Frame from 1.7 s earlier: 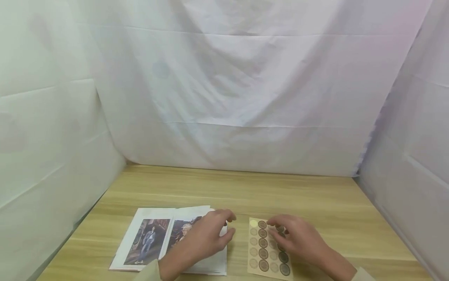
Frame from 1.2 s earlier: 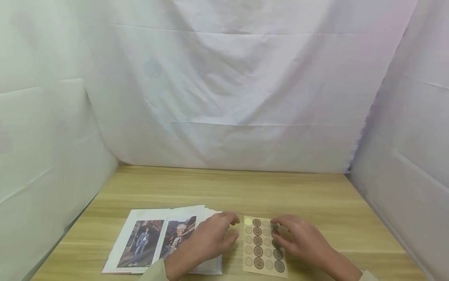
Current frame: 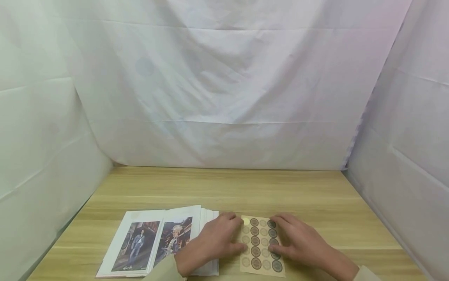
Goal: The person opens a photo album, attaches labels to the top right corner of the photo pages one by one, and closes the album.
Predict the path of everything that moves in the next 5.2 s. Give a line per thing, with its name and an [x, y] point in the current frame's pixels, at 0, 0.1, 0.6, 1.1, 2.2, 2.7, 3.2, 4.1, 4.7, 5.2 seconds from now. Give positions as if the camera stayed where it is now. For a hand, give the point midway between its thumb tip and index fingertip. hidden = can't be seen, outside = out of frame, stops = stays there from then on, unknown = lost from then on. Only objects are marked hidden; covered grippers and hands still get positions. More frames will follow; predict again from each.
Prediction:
light tan round sticker: [263, 222] [263, 222] [263, 222] [263, 222] [266, 218] [266, 217] [268, 214] hidden hidden hidden
left hand: [245, 238] [245, 238] [245, 236] [245, 237] [245, 224] [249, 221] [250, 221] [256, 223] stops
right hand: [270, 234] [270, 234] [272, 233] [271, 234] [273, 222] [274, 224] [272, 216] [261, 226] stops

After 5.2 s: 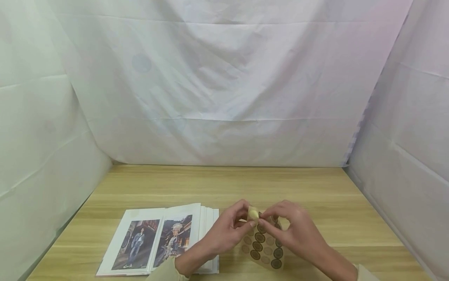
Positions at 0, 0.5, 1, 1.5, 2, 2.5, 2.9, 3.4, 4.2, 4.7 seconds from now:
dark-rimmed round sticker: [260, 215] [260, 215] [261, 214] [263, 211] [267, 208] [268, 207] [268, 207] [268, 207] [268, 208] [264, 207]
light tan round sticker: hidden hidden hidden hidden [269, 215] [268, 215] [268, 214] [263, 219] stops
left hand: [257, 223] [256, 224] [256, 223] [254, 223] [253, 224] [252, 224] [252, 223] [248, 224] [247, 242] [247, 237]
right hand: [262, 223] [262, 223] [265, 220] [266, 217] [272, 212] [273, 211] [273, 211] [272, 211] stops

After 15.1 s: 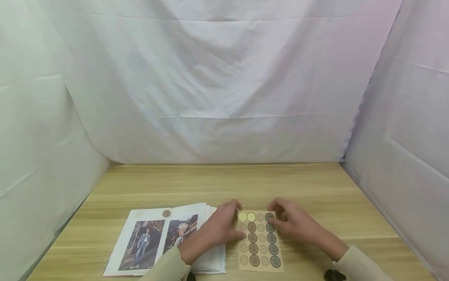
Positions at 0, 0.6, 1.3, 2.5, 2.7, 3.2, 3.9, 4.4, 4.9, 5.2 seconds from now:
light tan round sticker: [260, 217] [260, 211] [260, 212] [262, 213] [262, 213] [263, 210] [267, 206] stops
left hand: [245, 225] [249, 215] [253, 214] [258, 217] [258, 217] [256, 217] [255, 217] [255, 218] [254, 219] [251, 219]
right hand: [269, 218] [270, 213] [264, 218] [263, 219] [265, 218] [268, 214] [273, 208] stops

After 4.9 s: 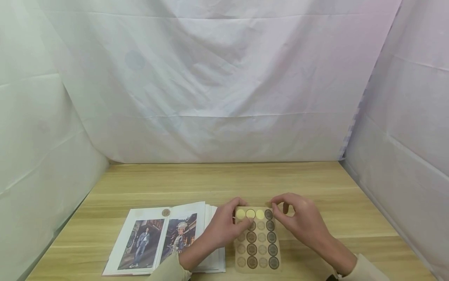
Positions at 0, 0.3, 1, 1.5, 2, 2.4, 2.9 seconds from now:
light tan round sticker: [269, 205] [269, 205] [268, 207] [266, 205] [249, 201] [231, 199] [215, 201]
left hand: [253, 218] [251, 218] [250, 227] [250, 227] [228, 221] [202, 222] [200, 233]
right hand: [275, 207] [274, 209] [273, 210] [271, 209] [254, 203] [236, 202] [218, 202]

